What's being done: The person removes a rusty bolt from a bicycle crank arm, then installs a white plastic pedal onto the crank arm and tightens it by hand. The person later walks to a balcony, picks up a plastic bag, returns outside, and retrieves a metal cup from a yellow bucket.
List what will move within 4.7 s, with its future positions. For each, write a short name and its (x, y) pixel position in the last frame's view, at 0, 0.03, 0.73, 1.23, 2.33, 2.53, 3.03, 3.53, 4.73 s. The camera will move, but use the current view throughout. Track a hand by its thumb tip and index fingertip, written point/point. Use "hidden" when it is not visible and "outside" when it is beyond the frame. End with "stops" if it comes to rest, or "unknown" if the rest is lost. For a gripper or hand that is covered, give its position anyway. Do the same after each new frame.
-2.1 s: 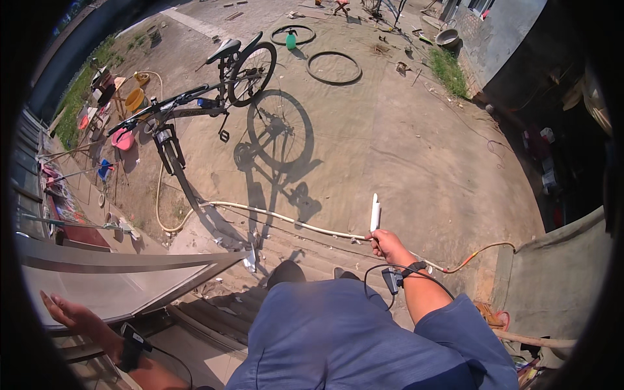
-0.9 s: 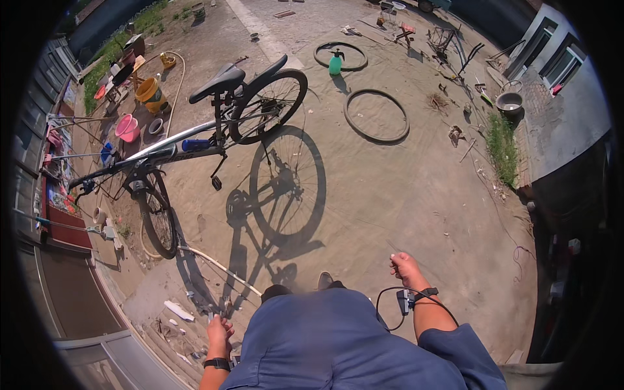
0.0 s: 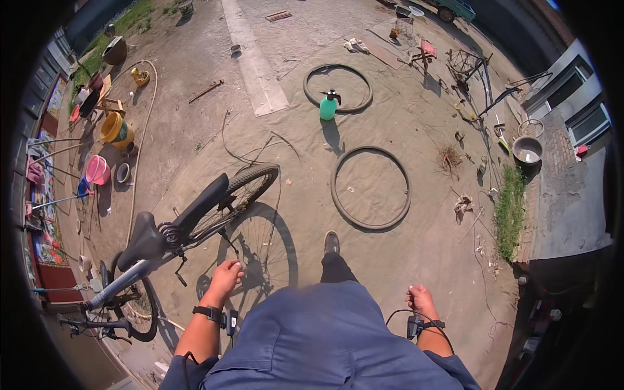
left hand: (238, 265)/(240, 263) (240, 259)/(242, 257) (261, 140)/(262, 146) (231, 121)/(233, 128) (133, 126)/(136, 129) (126, 122)/(128, 126) (110, 129)/(113, 132) (106, 136)/(110, 139) (117, 137)/(121, 139)
right hand: (410, 285)/(410, 287) (412, 276)/(412, 278) (364, 102)/(365, 104) (292, 48)/(293, 50) (174, 56)/(175, 56) (161, 62)/(162, 62) (136, 70)/(136, 69) (122, 91)/(124, 92) (122, 112)/(127, 111)

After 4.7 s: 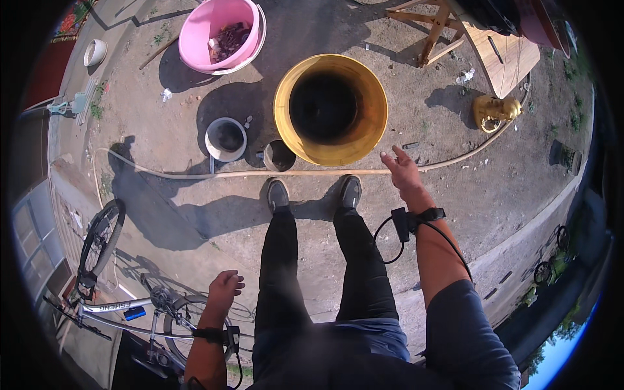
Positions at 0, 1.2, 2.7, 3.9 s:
yellow plastic bucket: (330, 109) (346, 164) (346, 124) (354, 138)
metal cup with handle: (279, 156) (279, 156) (277, 160) (357, 135)
left hand: (235, 277)/(236, 272) (256, 233)/(253, 224) (259, 164)/(261, 152) (352, 142)/(351, 149)
right hand: (382, 154)/(392, 149) (463, 196)/(451, 190) (389, 154)/(405, 144) (388, 173)/(407, 153)

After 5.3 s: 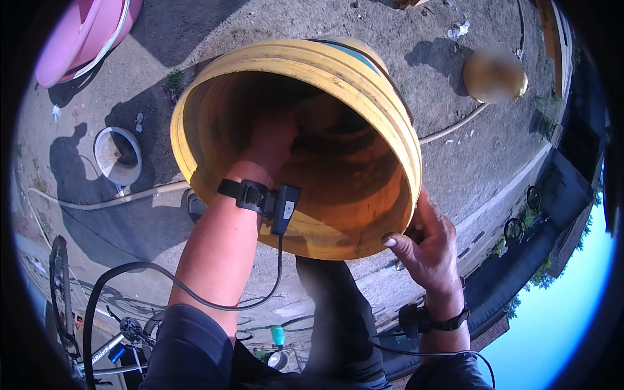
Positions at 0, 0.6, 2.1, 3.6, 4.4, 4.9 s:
yellow plastic bucket: (297, 146) (316, 140) (388, 112) hidden hidden hidden
metal cup with handle: hidden (312, 114) (321, 243) outside outside outside
left hand: (302, 110)/(297, 104) (302, 140)/(294, 148) (263, 334)/(252, 326) outside (271, 385)/(269, 382) (270, 387)/(270, 384)
right hand: (380, 246)/(408, 181) (402, 210)/(420, 165) (446, 149)/(439, 146) outside outside/(238, 388) outside/(225, 389)

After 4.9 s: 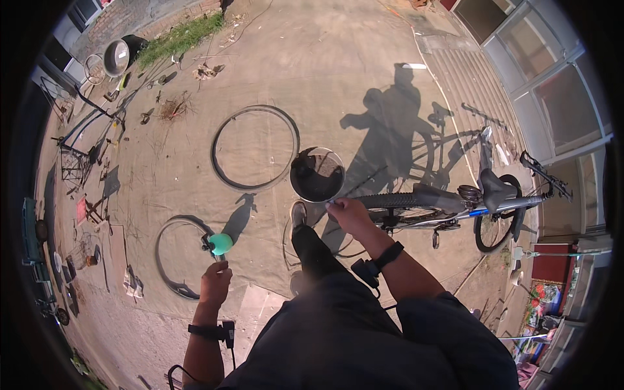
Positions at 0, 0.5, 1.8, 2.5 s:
metal cup with handle: (318, 175) (316, 74) outside outside
left hand: (228, 271)/(225, 263) (185, 204)/(187, 209) (260, 1)/(258, 1) outside
right hand: (326, 205)/(333, 212) (320, 90)/(326, 100) outside outside

